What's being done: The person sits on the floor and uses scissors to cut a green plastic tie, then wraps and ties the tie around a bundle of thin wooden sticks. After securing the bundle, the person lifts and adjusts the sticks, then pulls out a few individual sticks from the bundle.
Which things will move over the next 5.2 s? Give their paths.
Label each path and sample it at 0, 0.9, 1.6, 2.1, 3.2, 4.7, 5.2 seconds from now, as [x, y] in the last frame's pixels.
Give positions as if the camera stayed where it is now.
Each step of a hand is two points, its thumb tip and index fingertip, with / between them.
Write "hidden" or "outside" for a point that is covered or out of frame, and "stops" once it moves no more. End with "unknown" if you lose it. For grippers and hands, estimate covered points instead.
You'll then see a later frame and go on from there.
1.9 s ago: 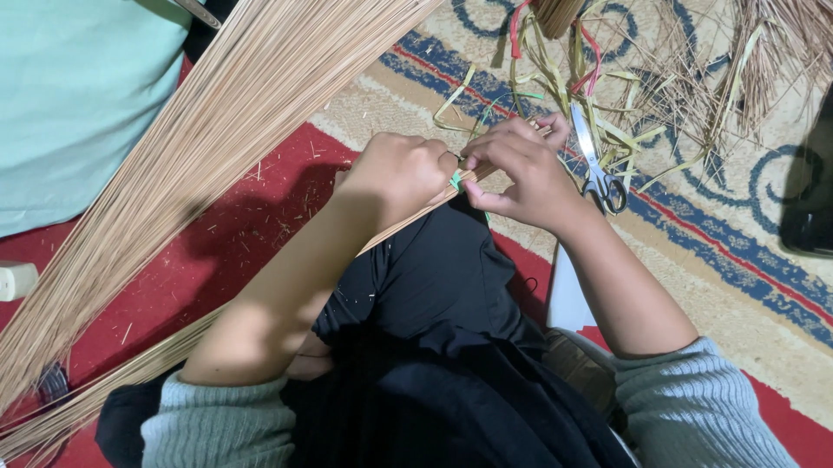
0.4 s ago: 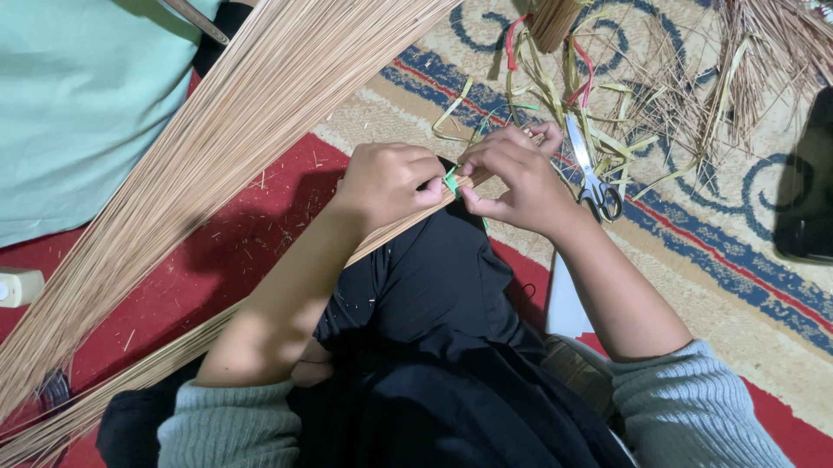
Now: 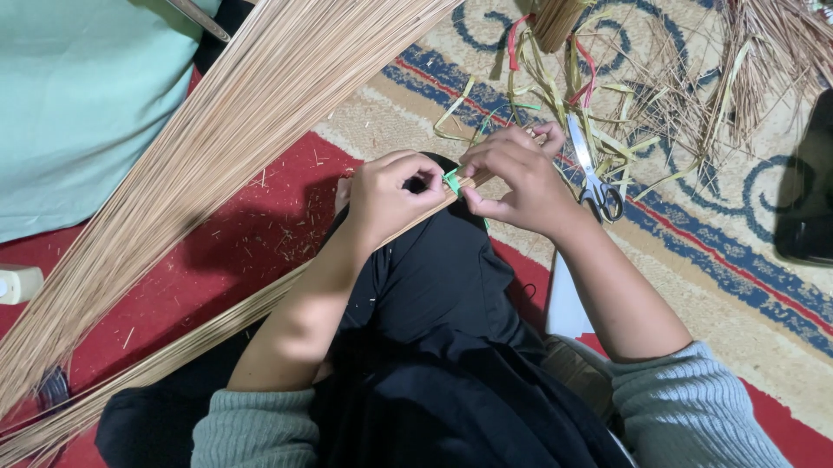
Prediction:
small bundle of thin wooden sticks: [280, 291] [256, 307] [262, 304] [259, 305] [270, 298] stops
green plastic tie: [452, 181] [449, 181] [440, 188] [411, 194] [452, 179] [452, 182] [440, 168]
left hand: [433, 174]/[436, 180] [443, 177]/[445, 180] [437, 187]/[430, 182] [445, 198]/[447, 188] [425, 169]/[422, 167] [445, 175]/[446, 171] [445, 173]/[443, 165]
right hand: [460, 185]/[471, 176] [448, 183]/[452, 176] [449, 186]/[452, 181] [449, 184]/[454, 179] [465, 180]/[460, 186] [459, 177]/[457, 166] [445, 191]/[445, 171]

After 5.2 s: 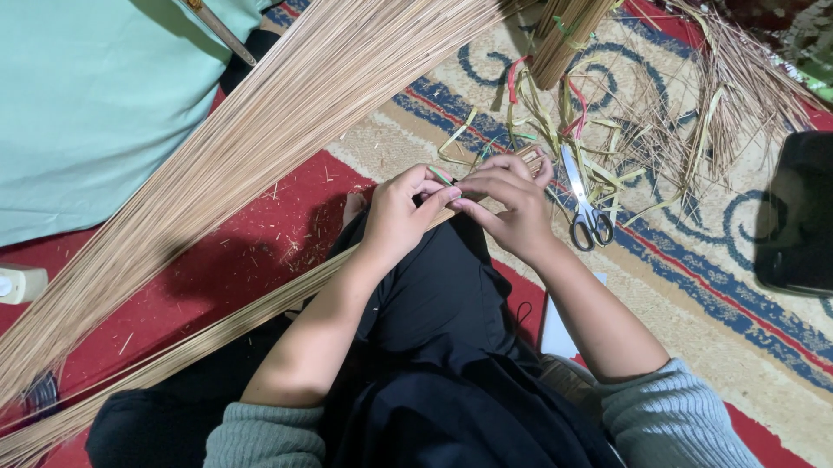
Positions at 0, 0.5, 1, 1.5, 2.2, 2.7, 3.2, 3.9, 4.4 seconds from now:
small bundle of thin wooden sticks: [286, 296] [285, 296] [287, 296] [288, 296] [285, 295] [285, 296] [280, 299] [263, 323] outside
green plastic tie: [449, 185] [447, 179] [445, 184] [449, 186] [457, 198] [458, 197] [454, 201] hidden hidden
left hand: [453, 190]/[451, 183] [449, 201]/[440, 184] [449, 199]/[449, 198] [446, 193]/[445, 204] [436, 201]/[432, 207] [451, 199]/[448, 197] [444, 201]/[438, 203] [239, 334]/[227, 344] outside
right hand: [453, 205]/[454, 187] [460, 188]/[457, 189] [455, 199]/[458, 197] [459, 204]/[459, 199] [490, 178]/[497, 181] [465, 195]/[470, 186] [493, 167]/[504, 178] [381, 270]/[403, 230] [228, 323]/[253, 323]

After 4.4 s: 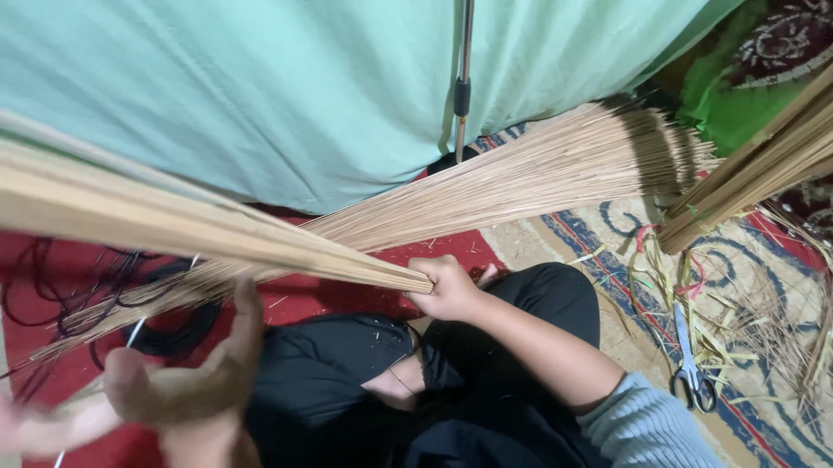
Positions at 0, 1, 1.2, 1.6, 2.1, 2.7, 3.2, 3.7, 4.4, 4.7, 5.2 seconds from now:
small bundle of thin wooden sticks: [247, 241] [457, 141] [457, 154] [567, 174] [696, 160] [791, 150] [832, 121] [801, 144] [708, 210] stops
left hand: [238, 279]/[125, 354] [454, 251]/[430, 268] [460, 253]/[442, 246] [546, 203]/[539, 166] [426, 220]/[431, 222] [414, 260]/[417, 263] [681, 236]/[679, 206] [698, 244]/[703, 213] [433, 238]/[430, 234] [354, 273]/[343, 247] [349, 261]/[344, 236]
right hand: [403, 288]/[421, 293] [377, 169]/[389, 156] [398, 196]/[400, 176] [567, 119]/[556, 150] unknown

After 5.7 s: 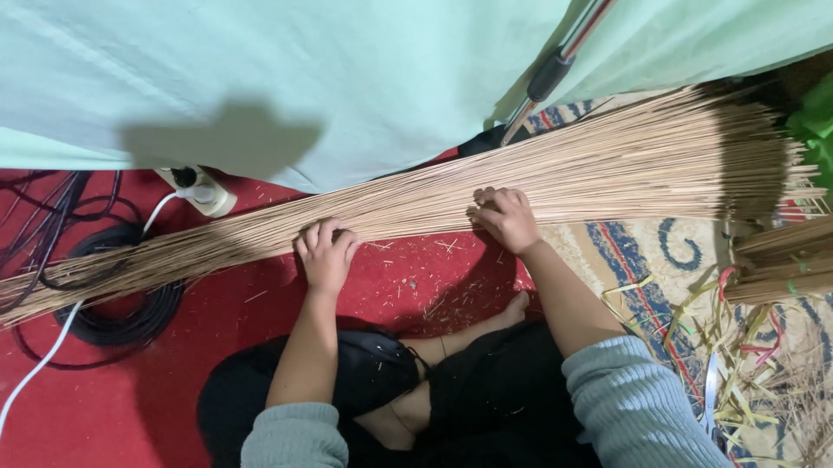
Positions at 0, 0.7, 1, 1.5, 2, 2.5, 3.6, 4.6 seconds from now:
single thin wooden stick: hidden [374, 268] [372, 318] [328, 300] [301, 307] [265, 335] [420, 310] [575, 385]
left hand: [360, 246]/[353, 242] [315, 300]/[305, 299] [395, 330]/[386, 318] [291, 308]/[283, 307] [295, 309]/[290, 307] [347, 307]/[342, 307] [354, 319]/[350, 321] [455, 394]/[455, 366]
right hand: [471, 220]/[475, 215] [549, 241]/[545, 229] [431, 311]/[431, 306] [523, 270]/[529, 268] [535, 263]/[536, 258] [541, 253]/[525, 246] [543, 303]/[539, 298] [488, 354]/[474, 348]

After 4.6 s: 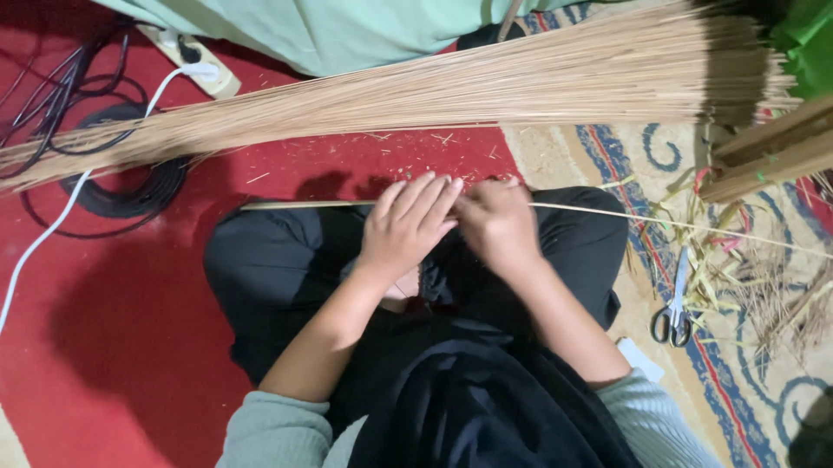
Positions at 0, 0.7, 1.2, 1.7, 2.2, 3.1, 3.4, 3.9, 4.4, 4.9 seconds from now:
single thin wooden stick: [553, 205] [433, 201] [336, 191] [345, 171] [346, 170] [360, 168] [365, 180] [353, 188] stops
single thin wooden stick: hidden hidden hidden hidden hidden hidden hidden [395, 142] [394, 140] [357, 155]
left hand: [446, 217]/[447, 182] [423, 210]/[406, 205] [385, 192]/[377, 187] [319, 183]/[322, 176] [319, 180]/[320, 175] [357, 173]/[355, 172] [366, 182]/[366, 177] [368, 153]/[371, 146] [377, 147]/[375, 140] [435, 146]/[431, 138]
right hand: [477, 200]/[464, 194] [453, 203]/[451, 199] [485, 180]/[486, 175] [525, 161]/[526, 156] [524, 163]/[525, 156] [560, 153]/[561, 154] [547, 163]/[545, 160] [518, 144]/[521, 141] [524, 133]/[524, 128] [481, 132]/[473, 129]

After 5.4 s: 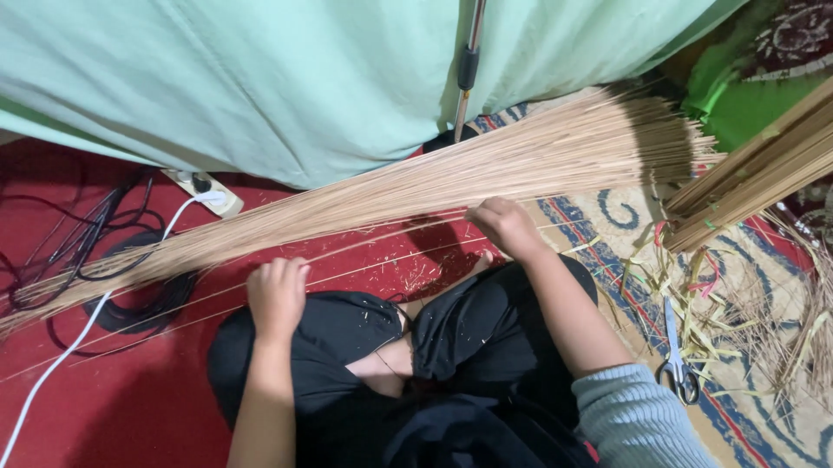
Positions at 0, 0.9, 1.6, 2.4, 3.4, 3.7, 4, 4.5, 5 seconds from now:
single thin wooden stick: [319, 257] [282, 293] [346, 285] [339, 259] [524, 239] [373, 252] [353, 257] [351, 272] [363, 272]
left hand: [303, 269]/[301, 270] [350, 277]/[348, 271] [385, 283]/[381, 281] [321, 273]/[320, 270] [310, 284]/[297, 265] [362, 266]/[366, 256] [336, 267]/[336, 264] [340, 282]/[339, 275] [345, 258]/[344, 253]
right hand: [470, 218]/[469, 217] [455, 239]/[452, 235] [412, 278]/[408, 271] [467, 236]/[456, 229] [464, 250]/[455, 243] [430, 243]/[424, 242] [486, 228]/[484, 228] [484, 245]/[485, 241] [473, 224]/[471, 215]

